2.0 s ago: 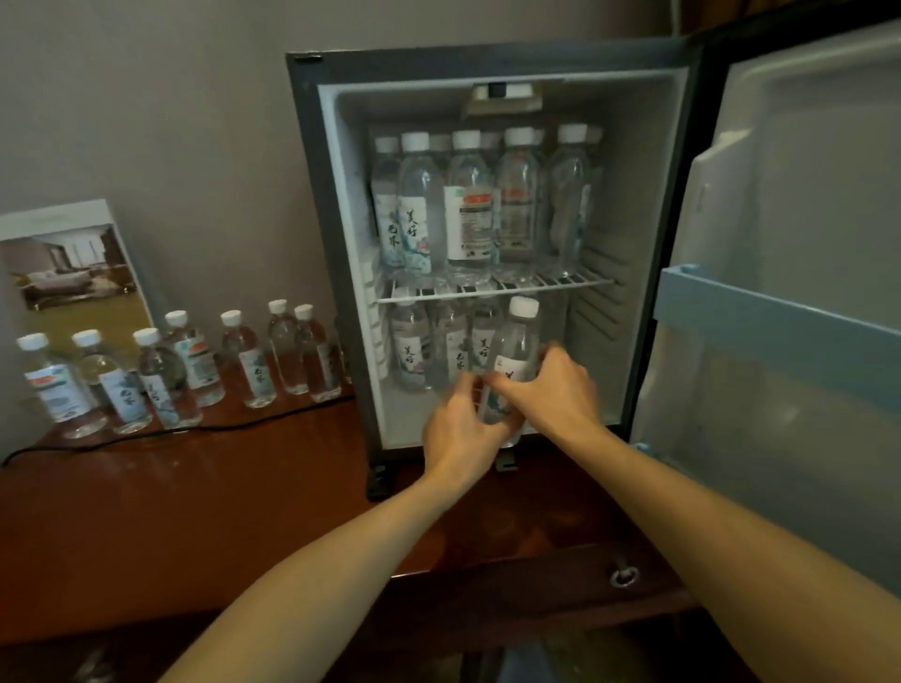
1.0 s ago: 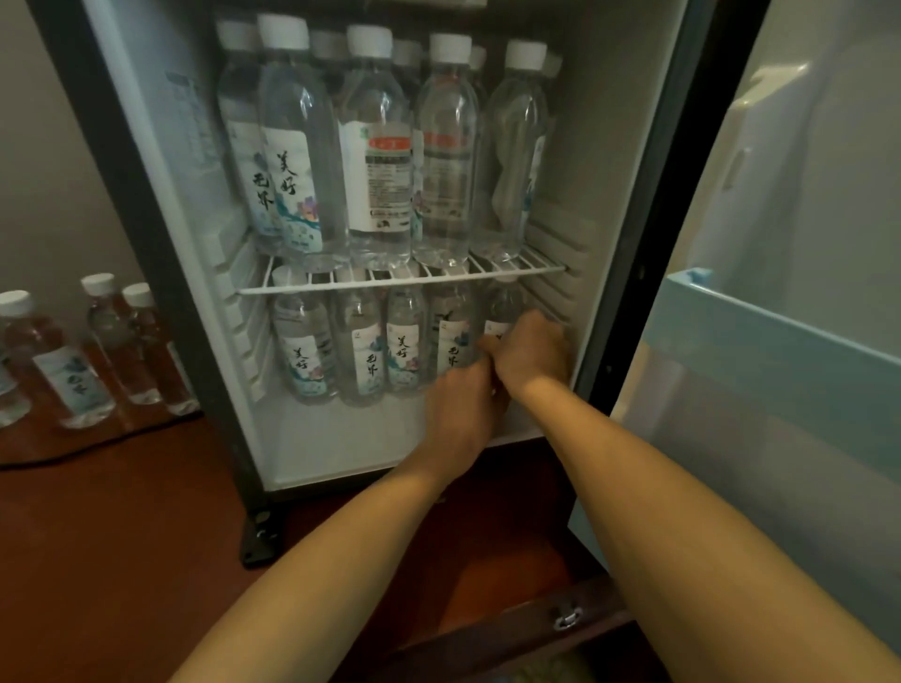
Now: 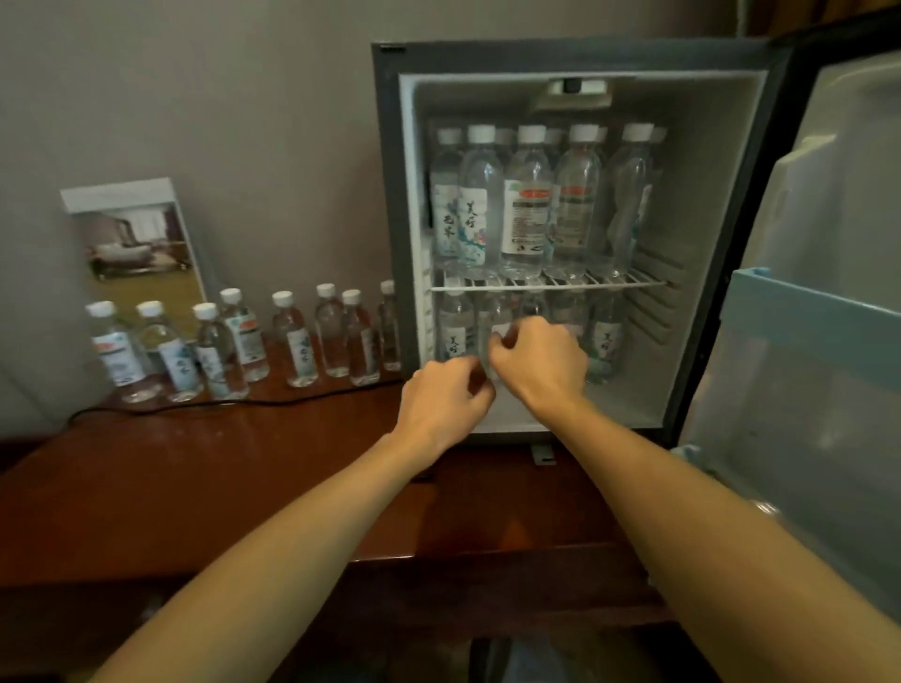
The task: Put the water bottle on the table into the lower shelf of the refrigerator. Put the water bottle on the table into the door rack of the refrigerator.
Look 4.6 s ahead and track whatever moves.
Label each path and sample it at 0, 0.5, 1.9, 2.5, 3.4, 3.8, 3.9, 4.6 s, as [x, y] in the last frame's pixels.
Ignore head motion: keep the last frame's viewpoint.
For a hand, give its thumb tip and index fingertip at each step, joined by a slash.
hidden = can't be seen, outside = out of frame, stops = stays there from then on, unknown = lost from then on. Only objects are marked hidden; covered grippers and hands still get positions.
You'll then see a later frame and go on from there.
clear water bottle with white cap: [218, 353] [218, 353] [210, 342] [291, 322] [820, 153] outside outside [893, 183]
left hand: [487, 381]/[478, 390] [282, 405]/[277, 406] [226, 370]/[209, 357] [320, 361]/[285, 336] [833, 223]/[743, 189] outside/[846, 162] outside/[834, 188] outside/[792, 229]
right hand: [493, 333]/[505, 358] [288, 367]/[305, 363] [199, 355]/[216, 333] [278, 330]/[304, 301] [779, 160]/[829, 119] [886, 124]/outside [865, 151]/outside [817, 203]/outside

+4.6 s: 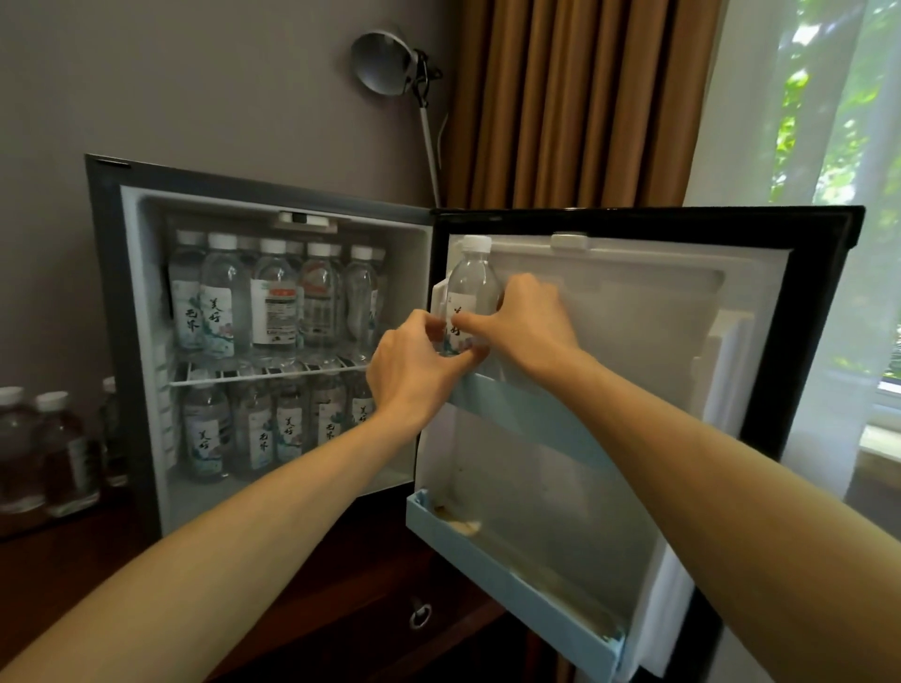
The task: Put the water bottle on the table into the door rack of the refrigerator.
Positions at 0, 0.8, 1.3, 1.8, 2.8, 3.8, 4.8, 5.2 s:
clear water bottle with white cap: [65, 453] [65, 453] [65, 453] [65, 453] [27, 453] [226, 317] [527, 301] [514, 314]
left hand: [489, 339]/[445, 328] [260, 372]/[246, 376] outside outside [44, 494]/[10, 467] [266, 367]/[215, 336] [532, 343]/[493, 314] [524, 357]/[486, 326]
right hand: [450, 314]/[491, 320] [235, 337]/[262, 346] outside [2, 479]/[75, 434] outside/[49, 428] [166, 311]/[241, 288] [495, 292]/[546, 286] [481, 311]/[540, 316]

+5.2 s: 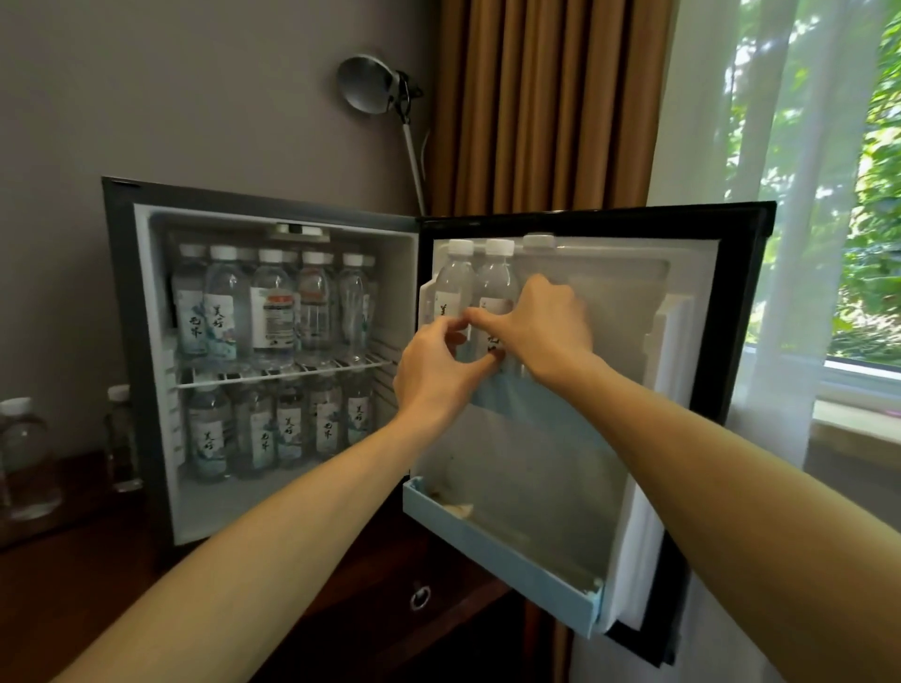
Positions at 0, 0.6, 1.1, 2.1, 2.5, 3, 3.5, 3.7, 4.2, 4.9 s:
clear water bottle with white cap: outside outside outside outside outside [2, 362] [299, 282] [392, 277] [543, 286] [553, 312]
left hand: [504, 345]/[469, 319] [300, 357]/[300, 346] outside outside outside [47, 395]/outside [324, 316]/[293, 296] [412, 313]/[385, 292] [552, 320]/[514, 293] [546, 359]/[517, 345]
right hand: [464, 305]/[517, 308] [286, 341]/[327, 351] outside/[1, 455] outside outside outside/[23, 310] [269, 260]/[320, 238] [362, 253]/[414, 227] [523, 262]/[571, 241] [533, 297]/[571, 260]

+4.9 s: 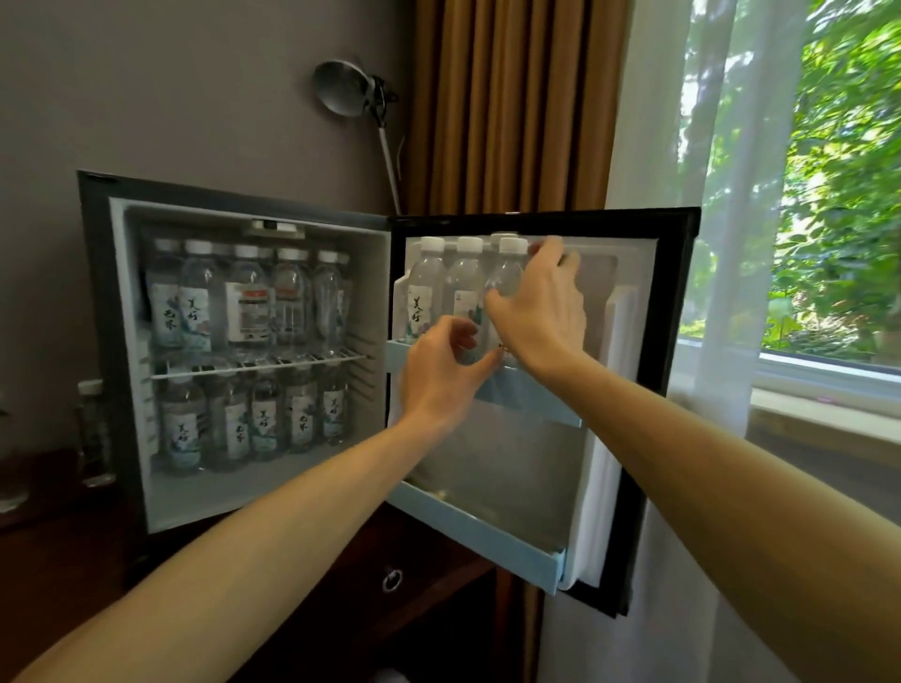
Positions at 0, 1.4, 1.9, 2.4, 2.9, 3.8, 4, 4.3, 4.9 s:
clear water bottle with white cap: [7, 462] [7, 462] outside outside [67, 320] [497, 259] [539, 275] [568, 280] [560, 312]
left hand: [505, 346]/[480, 334] outside outside outside [102, 362]/[48, 350] [521, 301]/[477, 285] [565, 313]/[517, 284] [585, 320]/[542, 296] [564, 344]/[532, 333]
right hand: [492, 289]/[526, 255] outside/[10, 439] outside/[0, 442] outside [4, 333]/[75, 286] [460, 257]/[517, 214] [506, 268]/[564, 233] [540, 274]/[596, 246] [526, 308]/[600, 271]

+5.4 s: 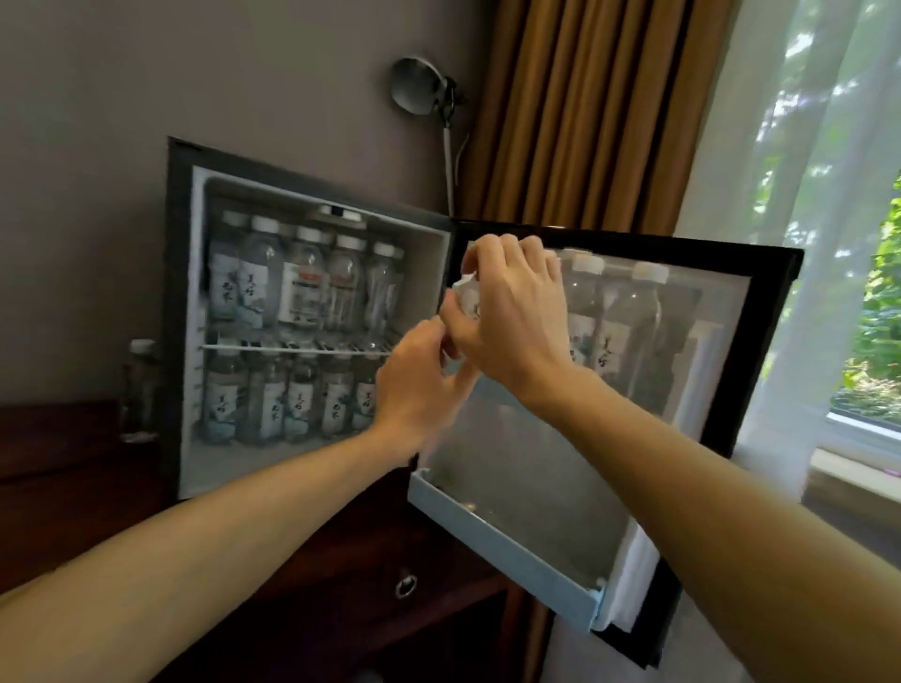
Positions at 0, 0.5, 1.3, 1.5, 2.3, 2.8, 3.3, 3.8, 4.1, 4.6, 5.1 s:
clear water bottle with white cap: [139, 391] [139, 391] [139, 391] [131, 384] [56, 402] [38, 436] [311, 422] [438, 427] [451, 430] [462, 439] [459, 440]
left hand: [483, 347]/[459, 358] [190, 361]/[179, 347] [1, 452]/outside [65, 438]/[32, 419] [39, 423]/[33, 422] [72, 463]/[66, 432] [325, 435]/[306, 410] [438, 454]/[421, 436] [451, 460]/[437, 427] [462, 462]/[439, 428] [455, 460]/[432, 455]
right hand: [450, 293]/[475, 275] [161, 328]/[182, 315] [38, 408]/[118, 372] [79, 393]/[160, 366] [27, 394]/[83, 375] [7, 446]/[54, 387] [277, 400]/[332, 356] [406, 421]/[445, 376] [424, 441]/[449, 388] [436, 436]/[452, 427] [437, 437]/[468, 446]

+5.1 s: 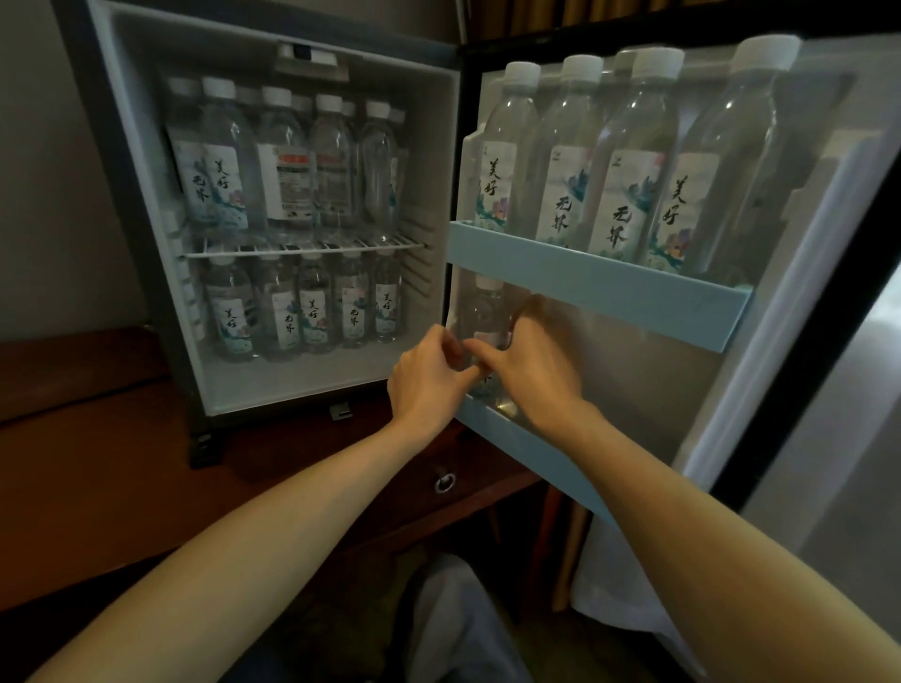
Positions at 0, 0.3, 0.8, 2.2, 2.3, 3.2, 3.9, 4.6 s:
clear water bottle with white cap: outside outside outside outside outside [260, 339] [520, 352] [522, 356]
left hand: [487, 360]/[460, 356] [391, 359]/[393, 358] [8, 425]/outside outside outside [298, 382]/[260, 333] [542, 393]/[519, 353] [534, 389]/[505, 348]
right hand: [464, 336]/[500, 343] [363, 338]/[390, 342] [2, 393]/[21, 380] outside outside [225, 361]/[262, 289] [506, 370]/[523, 309] [510, 371]/[524, 362]

